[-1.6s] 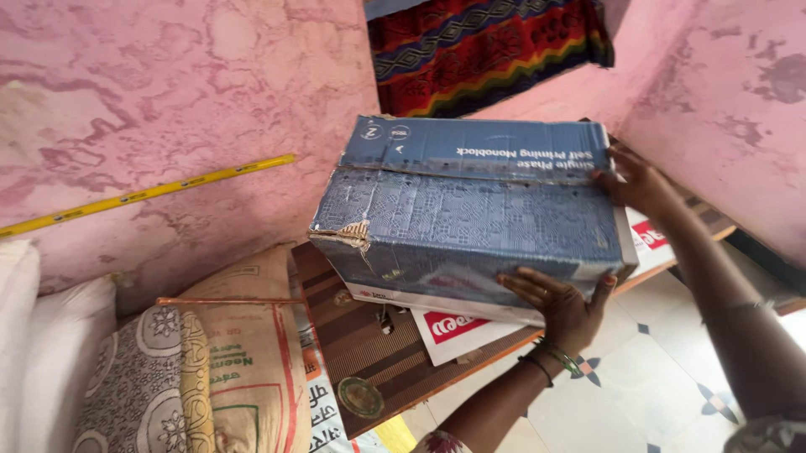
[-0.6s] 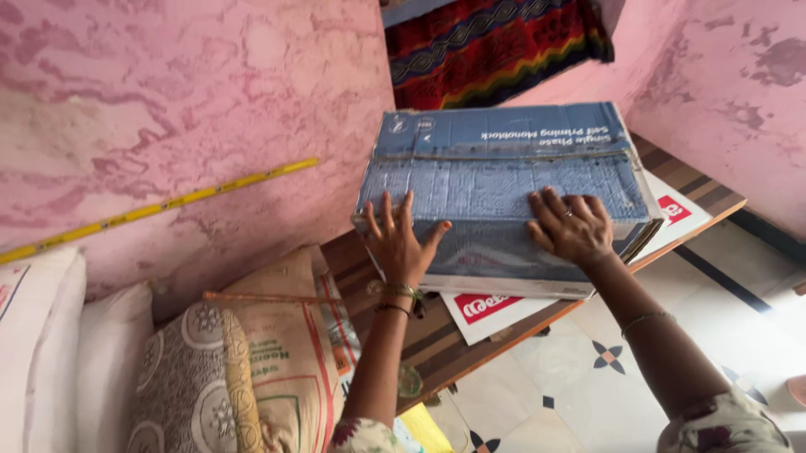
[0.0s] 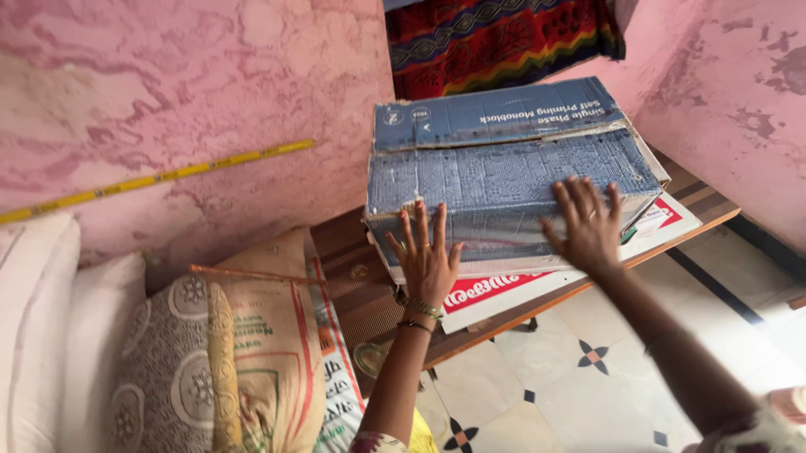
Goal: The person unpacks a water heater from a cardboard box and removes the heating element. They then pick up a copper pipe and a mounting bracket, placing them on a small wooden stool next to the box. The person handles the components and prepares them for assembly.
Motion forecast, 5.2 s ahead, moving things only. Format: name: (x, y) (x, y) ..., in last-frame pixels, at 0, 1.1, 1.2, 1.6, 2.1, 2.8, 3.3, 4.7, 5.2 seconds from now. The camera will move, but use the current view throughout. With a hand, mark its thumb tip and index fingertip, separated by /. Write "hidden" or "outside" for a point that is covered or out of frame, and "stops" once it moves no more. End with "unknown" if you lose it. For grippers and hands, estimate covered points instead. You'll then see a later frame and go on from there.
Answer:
copper pipe with black mounting bracket: (262, 276) (262, 276) (262, 276) (262, 276) (262, 276) (262, 276) (262, 276) (429, 388) (432, 387)
brown striped wooden table: (510, 277) (483, 253) (481, 243) (472, 232) (452, 252) (465, 252) stops
left hand: (462, 246)/(441, 208) (413, 340)/(403, 302) (407, 327)/(398, 291) (396, 309)/(391, 269) (337, 394)/(330, 371) (396, 416)/(391, 401) outside/(424, 449) outside outside
right hand: (540, 225)/(555, 187) (420, 338)/(410, 296) (414, 328)/(405, 286) (400, 304)/(398, 265) (409, 311)/(403, 269) (428, 295)/(423, 259) (461, 426)/(460, 421) outside outside

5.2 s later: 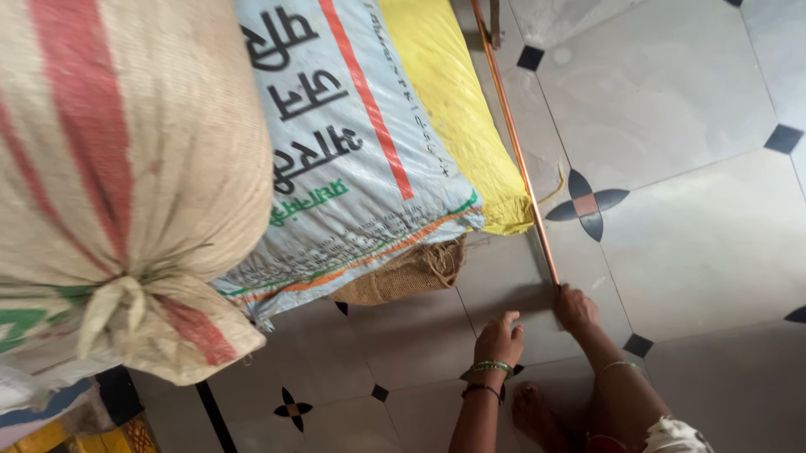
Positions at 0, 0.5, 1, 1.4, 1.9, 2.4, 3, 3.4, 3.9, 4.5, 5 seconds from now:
copper pipe with black mounting bracket: (516, 145) (522, 122) (493, 6) outside (322, 2) (355, 24) outside outside outside hidden outside
left hand: (518, 324)/(512, 314) (525, 326)/(518, 315) (530, 277)/(520, 268) (387, 149)/(394, 149) (322, 49)/(373, 77) (415, 35)/(426, 45) outside outside outside unknown
right hand: (551, 295)/(563, 295) (557, 285)/(562, 303) (504, 177)/(475, 190) (317, 70)/(325, 104) (273, 81)/(266, 94) (227, 218)/(260, 245) (147, 247)/(176, 224) outside unknown

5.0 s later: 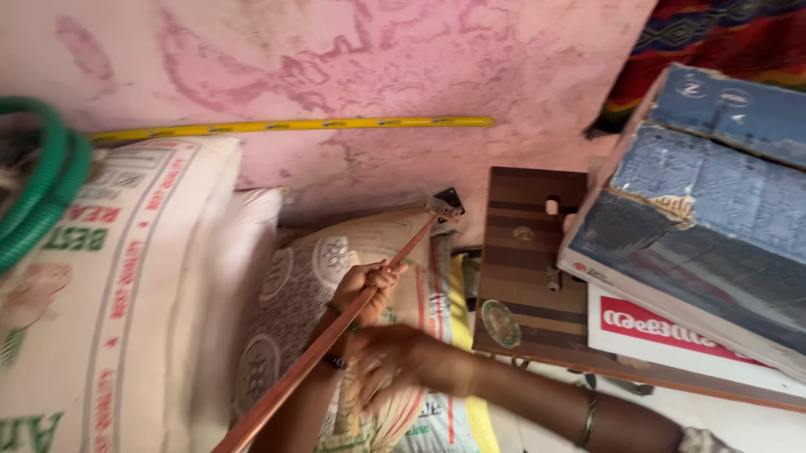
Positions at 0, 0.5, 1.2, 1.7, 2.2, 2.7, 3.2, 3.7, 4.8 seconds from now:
copper pipe with black mounting bracket: (359, 305) (376, 338) (288, 280) (514, 51) outside outside (791, 198) (770, 214) (794, 203)
left hand: (380, 269)/(395, 268) (380, 320)/(395, 320) (143, 363)/(193, 344) (383, 228)/(395, 133) (528, 233)/(512, 202) (587, 119)/(523, 100) (553, 117)/(502, 108) (550, 139)/(496, 108) (551, 138)/(538, 145)
right hand: (374, 342)/(362, 348) (404, 284)/(398, 260) (337, 232)/(340, 219) outside unknown

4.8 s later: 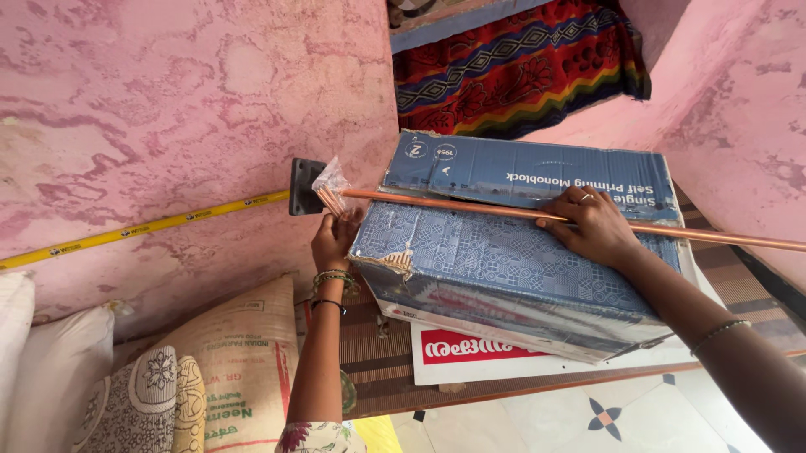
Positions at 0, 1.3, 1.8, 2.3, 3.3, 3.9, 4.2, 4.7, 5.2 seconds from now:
copper pipe with black mounting bracket: (554, 218) (497, 184) stops
brown striped wooden table: (548, 340) (548, 340) (514, 333) (501, 325) (535, 333) (506, 327) (506, 337) (509, 333) (510, 323)
left hand: (347, 213)/(345, 218) (345, 315)/(336, 311) (336, 363)/(317, 378) (337, 341)/(332, 369) (367, 419)/(333, 421) (488, 404)/(487, 364) (471, 410)/(484, 370) (466, 406)/(486, 371) (479, 406)/(495, 366)
right hand: (543, 227)/(544, 210) (420, 365)/(418, 352) (383, 414)/(376, 361) (378, 396)/(369, 348) (498, 436)/(481, 398) (579, 354)/(600, 316) (577, 357)/(589, 319) (592, 359)/(595, 345) (591, 339)/(595, 320)

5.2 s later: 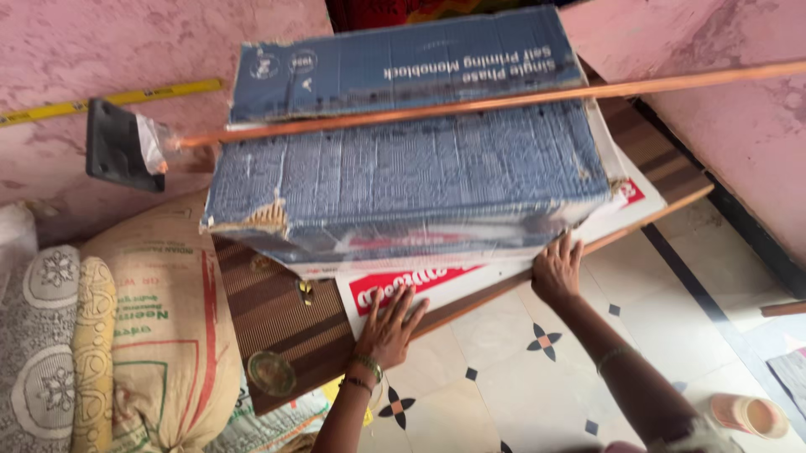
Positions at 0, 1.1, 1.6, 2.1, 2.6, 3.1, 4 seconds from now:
brown striped wooden table: (460, 252) (421, 271) (376, 276) (378, 276) (378, 265) (443, 227) (463, 252)
left hand: (407, 339)/(425, 298) (308, 368)/(297, 332) (300, 372)/(289, 336) (275, 346)/(271, 310) (263, 319)/(248, 280) (298, 327)/(262, 273) (449, 304)/(467, 283)
right hand: (541, 269)/(548, 249) (356, 376)/(330, 326) (322, 356)/(294, 326) (302, 350)/(280, 309) (281, 331)/(266, 287) (413, 323)/(411, 305) (637, 244)/(615, 263)

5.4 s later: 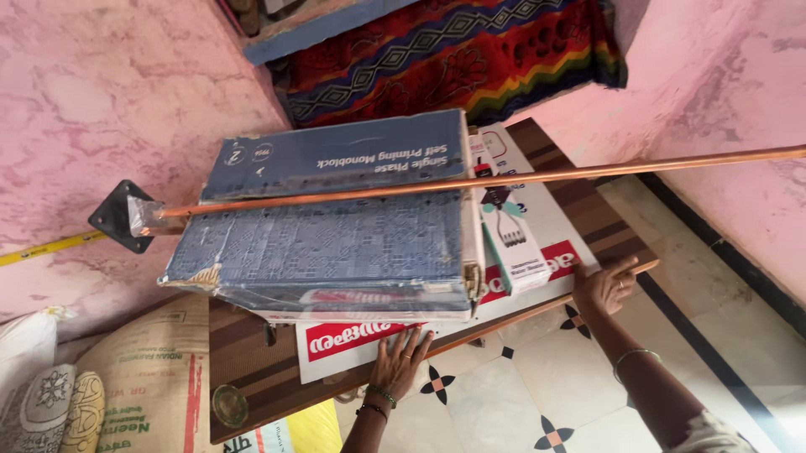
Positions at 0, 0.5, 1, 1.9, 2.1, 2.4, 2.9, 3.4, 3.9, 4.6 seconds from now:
brown striped wooden table: (422, 296) (370, 285) (370, 285) (370, 285) (520, 135) (467, 168) (466, 152) (448, 160) (446, 170) (453, 180)
left hand: (420, 358)/(432, 329) (589, 225)/(593, 193) (577, 114)/(580, 74) (595, 105)/(569, 86) (597, 121)/(564, 119) (567, 165)/(541, 154) (556, 160)/(530, 156) (544, 171)/(521, 164) (553, 178)/(519, 173) (541, 232)/(507, 227)
right hand: (573, 259)/(638, 258) (608, 209)/(594, 189) (644, 71)/(628, 46) (619, 40)/(605, 14) (589, 99)/(564, 89) (548, 145)/(529, 149) (555, 167)/(520, 156) (546, 180)/(510, 169) (547, 176)/(508, 167) (531, 223)/(488, 205)

